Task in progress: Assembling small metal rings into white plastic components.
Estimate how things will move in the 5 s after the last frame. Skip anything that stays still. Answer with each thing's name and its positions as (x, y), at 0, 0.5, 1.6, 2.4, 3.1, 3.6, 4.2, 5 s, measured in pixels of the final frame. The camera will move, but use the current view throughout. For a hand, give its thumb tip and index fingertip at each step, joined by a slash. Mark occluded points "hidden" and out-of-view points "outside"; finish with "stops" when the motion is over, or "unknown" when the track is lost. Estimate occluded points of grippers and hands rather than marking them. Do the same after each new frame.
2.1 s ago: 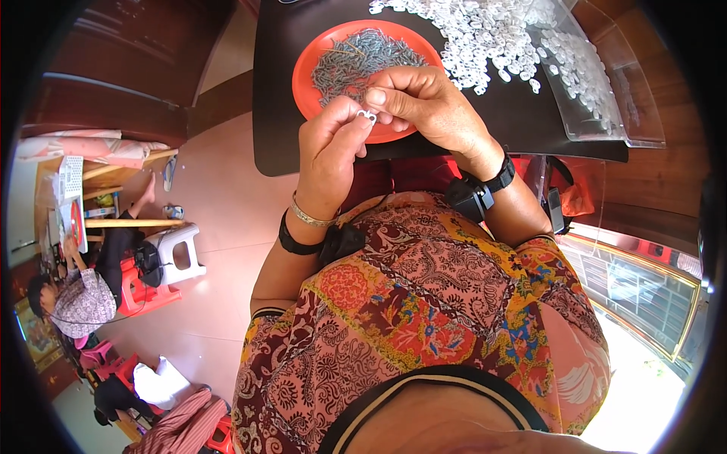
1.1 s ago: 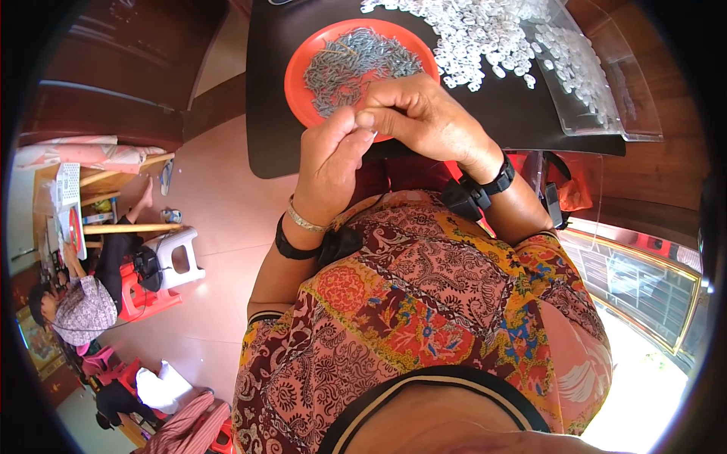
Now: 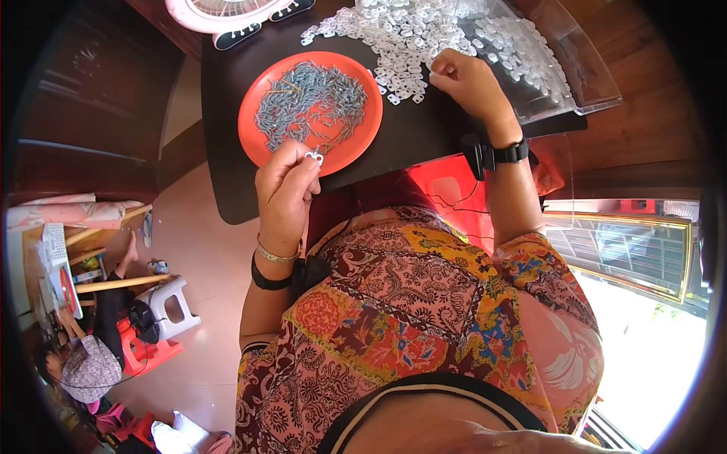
white plastic two-hole shell: hidden (311, 137) (323, 124) (321, 135) (318, 139) (322, 145) (330, 150) hidden
left hand: (312, 159)/(314, 171) (306, 156)/(322, 164) (309, 152)/(311, 167) (317, 155)/(319, 168) (313, 150)/(323, 157) (309, 143)/(325, 151) (312, 145)/(322, 168) (315, 148)/(332, 156)
right hand: (435, 79)/(435, 70) (319, 129)/(310, 125) (332, 120)/(317, 117) (330, 135)/(317, 129) (325, 161)/(316, 142) (325, 165)/(317, 139) (329, 164)/(331, 152) (527, 17)/outside

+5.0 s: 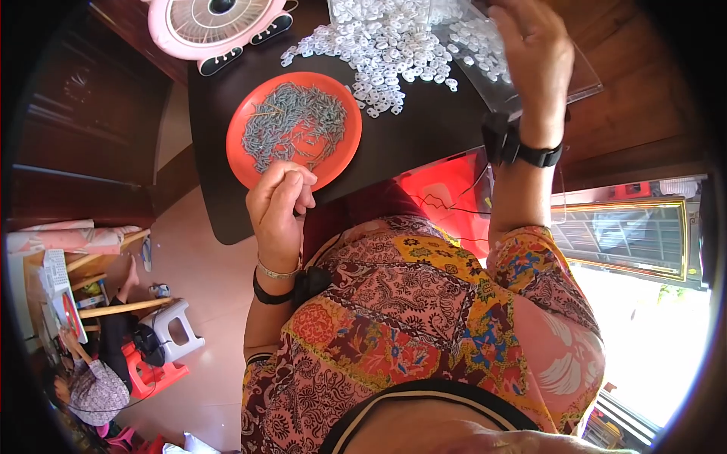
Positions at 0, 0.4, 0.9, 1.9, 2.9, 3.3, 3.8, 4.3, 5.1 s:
white plastic two-hole insert: hidden hidden hidden (305, 167) (258, 177) (266, 179) (280, 175) (297, 170) (305, 172)
left hand: (295, 173)/(312, 179) (295, 176)/(312, 183) (298, 176)/(315, 183) (298, 168)/(310, 178) (255, 179)/(265, 186) (261, 180)/(271, 189) (279, 177)/(285, 185) (295, 172)/(302, 180) (303, 175)/(306, 183)
right hand: (498, 16)/outside (417, 77)/(417, 70) (401, 100)/(402, 98) (320, 154)/(308, 152) (320, 132)/(319, 128) (328, 142)/(327, 139) (320, 140)/(322, 131) (311, 153)/(303, 154) (306, 161)/(308, 165)

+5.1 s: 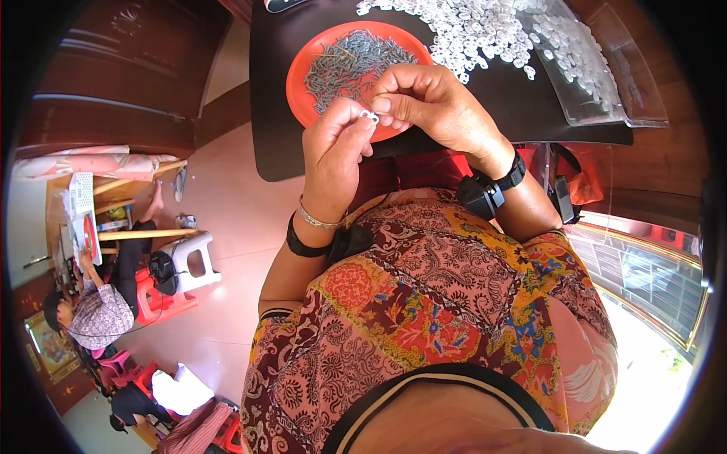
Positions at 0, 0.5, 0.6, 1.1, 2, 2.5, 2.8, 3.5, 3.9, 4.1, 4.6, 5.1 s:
small metal spring: (371, 109) (373, 111) (373, 112) (374, 114) (381, 115) (386, 113) (385, 114) (384, 114) (383, 113) (387, 106) (377, 97) (371, 100)
white plastic two-hole shell: hidden hidden hidden hidden hidden hidden hidden hidden (454, 28) (445, 33) (376, 84) (372, 90)
right hand: (376, 105)/(376, 110) (373, 117)/(383, 118) (371, 118)/(379, 117) (458, 46)/(456, 40) (452, 42)/(450, 36) (452, 44)/(446, 33) (453, 45)/(446, 34) (454, 46)/(451, 37) (461, 25)/(459, 25) (455, 26)/(447, 24) (389, 75)/(379, 72) (385, 86)/(377, 81)

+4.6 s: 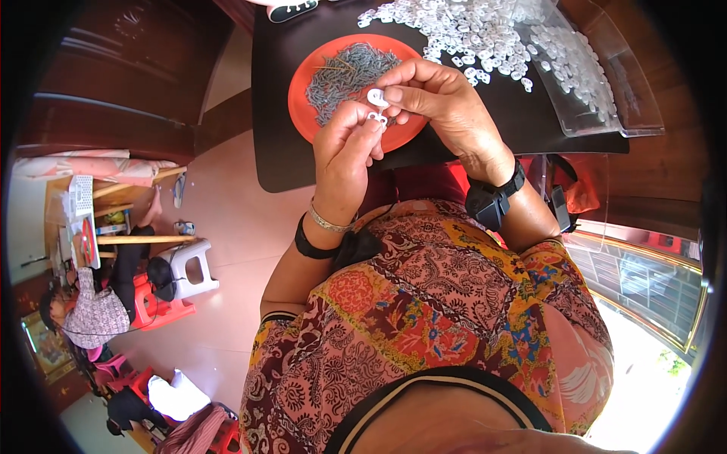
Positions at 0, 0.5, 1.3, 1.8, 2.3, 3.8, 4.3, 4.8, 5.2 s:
white plastic two-hole shell: (378, 99) (375, 105) (372, 111) (369, 115) (372, 124) hidden hidden hidden hidden
right hand: (391, 91)/(381, 87) (387, 101)/(379, 96) (383, 113)/(378, 109) (375, 133)/(376, 121) (371, 142)/(367, 113) (567, 18)/(577, 8) (473, 78)/(475, 74) stops

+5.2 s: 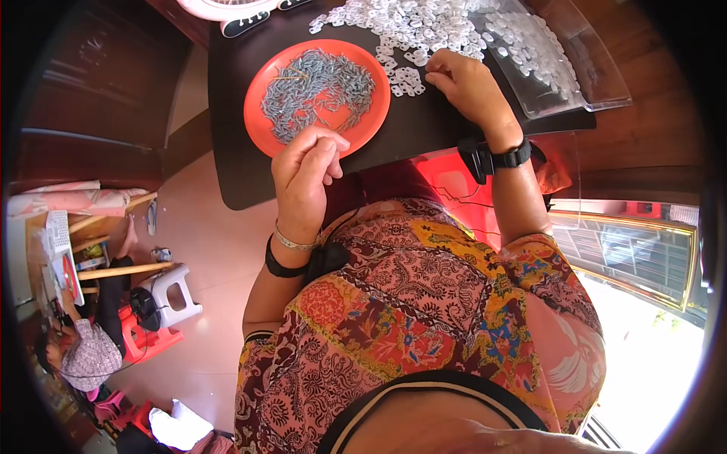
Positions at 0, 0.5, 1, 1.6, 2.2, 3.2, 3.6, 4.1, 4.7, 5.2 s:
white plastic two-hole insert: hidden hidden (302, 135) (275, 143) (286, 143) (322, 136) (326, 137) (334, 144) (323, 145) (326, 145)
left hand: (327, 140)/(345, 146) (309, 132)/(334, 125) (290, 135)/(311, 138) (269, 145)/(282, 149) (279, 145)/(289, 153) (317, 139)/(325, 149) (320, 140)/(328, 150) (329, 145)/(332, 155) (318, 147)/(324, 156) (322, 146)/(325, 155)
right hand: (429, 73)/(429, 67) (318, 125)/(315, 128) (312, 137)/(312, 135) (323, 130)/(317, 118) (333, 103)/(331, 97) (333, 120)/(330, 126) (335, 123)/(335, 128) (338, 131)/(344, 133) (366, 104)/(367, 97) (426, 61)/(425, 56)

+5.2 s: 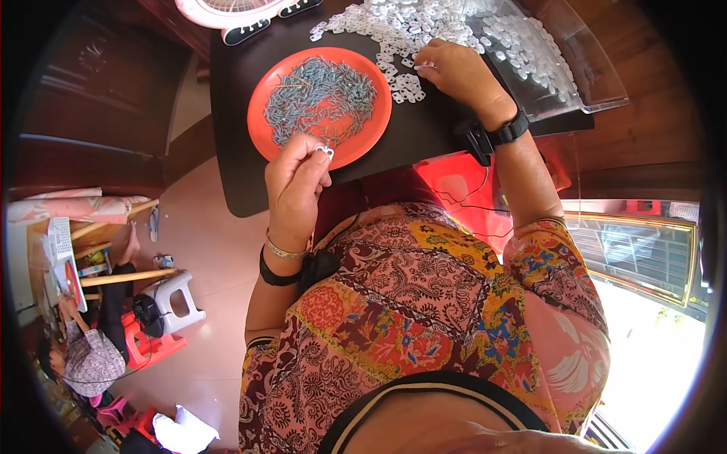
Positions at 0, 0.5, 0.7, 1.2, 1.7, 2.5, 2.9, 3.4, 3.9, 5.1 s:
white plastic two-hole insert: (326, 151) (336, 138) (326, 138) (332, 141) (332, 143) (334, 142) hidden hidden hidden hidden
small metal spring: (329, 143) (339, 129) (329, 131) (334, 132) (334, 135) hidden hidden hidden hidden hidden
white plastic two-hole shell: (425, 66) (368, 114) (343, 135) (345, 125) (336, 126) (330, 132) (338, 139) (340, 143) hidden hidden
left hand: (322, 152)/(325, 161) (328, 137)/(337, 147) (317, 137)/(331, 146) (325, 144)/(330, 157) (326, 147)/(330, 160) (325, 140)/(336, 149) (325, 139)/(341, 145) (320, 140)/(337, 150) (320, 146)/(338, 150) (332, 148)/(340, 151)
right hand: (422, 66)/(421, 61) (374, 111)/(356, 102) (355, 139)/(333, 127) (345, 115)/(338, 115) (349, 121)/(333, 117) (341, 153)/(333, 137) (345, 157)/(334, 135) (342, 159)/(337, 139) (423, 63)/(426, 46) (386, 97)/(388, 91)

